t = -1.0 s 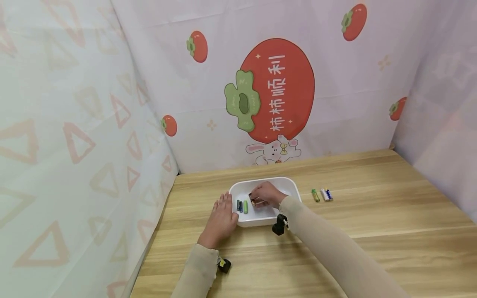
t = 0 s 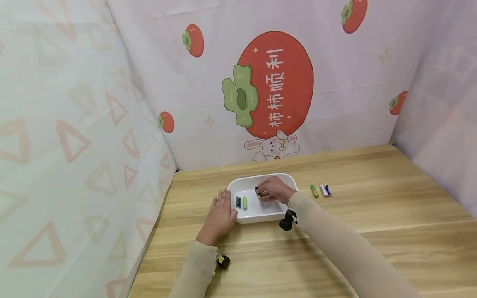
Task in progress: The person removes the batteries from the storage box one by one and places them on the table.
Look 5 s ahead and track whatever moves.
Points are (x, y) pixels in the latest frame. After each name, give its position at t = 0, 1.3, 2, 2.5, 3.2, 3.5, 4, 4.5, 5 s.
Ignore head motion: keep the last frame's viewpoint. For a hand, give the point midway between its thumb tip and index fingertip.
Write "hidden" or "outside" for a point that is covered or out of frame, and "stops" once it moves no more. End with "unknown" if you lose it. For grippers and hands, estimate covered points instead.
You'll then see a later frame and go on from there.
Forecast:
black and gold battery: (259, 193) (276, 186) (296, 181) (305, 183) (316, 186) (322, 184) (330, 182) (332, 187) (332, 188)
right hand: (257, 191) (275, 183) (295, 178) (304, 180) (316, 182) (322, 180) (330, 178) (332, 183) (332, 186)

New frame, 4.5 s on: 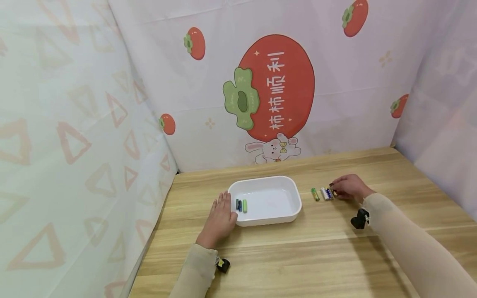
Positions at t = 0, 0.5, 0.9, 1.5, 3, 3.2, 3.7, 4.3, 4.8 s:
right hand: (333, 186) (333, 189) (333, 190) (333, 191) (331, 187) (329, 183) (318, 179) (298, 180) (280, 179)

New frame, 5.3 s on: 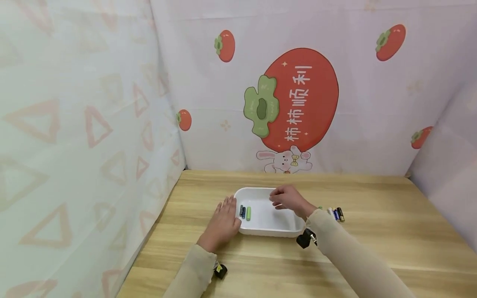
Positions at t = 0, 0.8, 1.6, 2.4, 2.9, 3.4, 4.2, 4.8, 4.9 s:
light green battery: (248, 214) (248, 214) (248, 214) (243, 213) (243, 215) (247, 216) (257, 208) (266, 205) (268, 204)
right hand: (271, 198) (255, 212) (249, 214) (245, 216) (246, 215) (245, 215) (255, 206) (266, 201) (266, 200)

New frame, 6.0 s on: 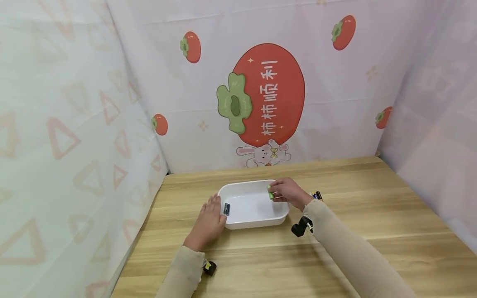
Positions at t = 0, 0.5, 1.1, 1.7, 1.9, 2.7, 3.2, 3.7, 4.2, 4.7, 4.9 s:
light green battery: (271, 194) (282, 192) (292, 191) (301, 192) (303, 193) (290, 204) (290, 204) (290, 204) (292, 201) (293, 198) (297, 197)
right hand: (269, 189) (281, 187) (292, 186) (301, 187) (304, 187) (307, 186) (296, 188) (292, 191) (289, 200) (295, 200) (299, 200)

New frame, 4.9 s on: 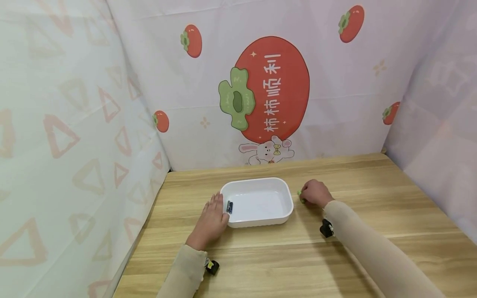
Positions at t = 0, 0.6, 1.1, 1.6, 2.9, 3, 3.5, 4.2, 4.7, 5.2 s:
light green battery: (301, 195) (307, 194) hidden hidden (315, 195) stops
right hand: (303, 198) (311, 195) (313, 193) (311, 190) (268, 188) (266, 189) (254, 194) (242, 199) (238, 201) (232, 206)

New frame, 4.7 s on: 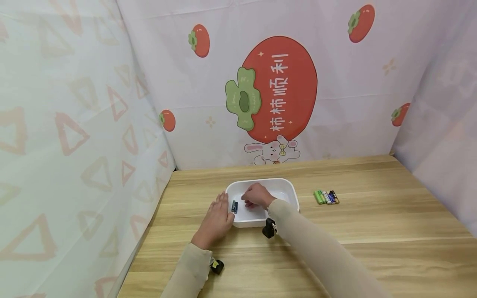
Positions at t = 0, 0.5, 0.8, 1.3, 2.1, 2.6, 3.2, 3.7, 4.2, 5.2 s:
dark blue battery: (236, 207) (236, 207) (236, 207) (236, 207) (237, 206) (243, 206) (246, 202) (249, 199) (253, 193) (261, 191)
right hand: (242, 201) (237, 205) (237, 206) (237, 208) (239, 207) (240, 206) (243, 201) (246, 197) (251, 191) (259, 189)

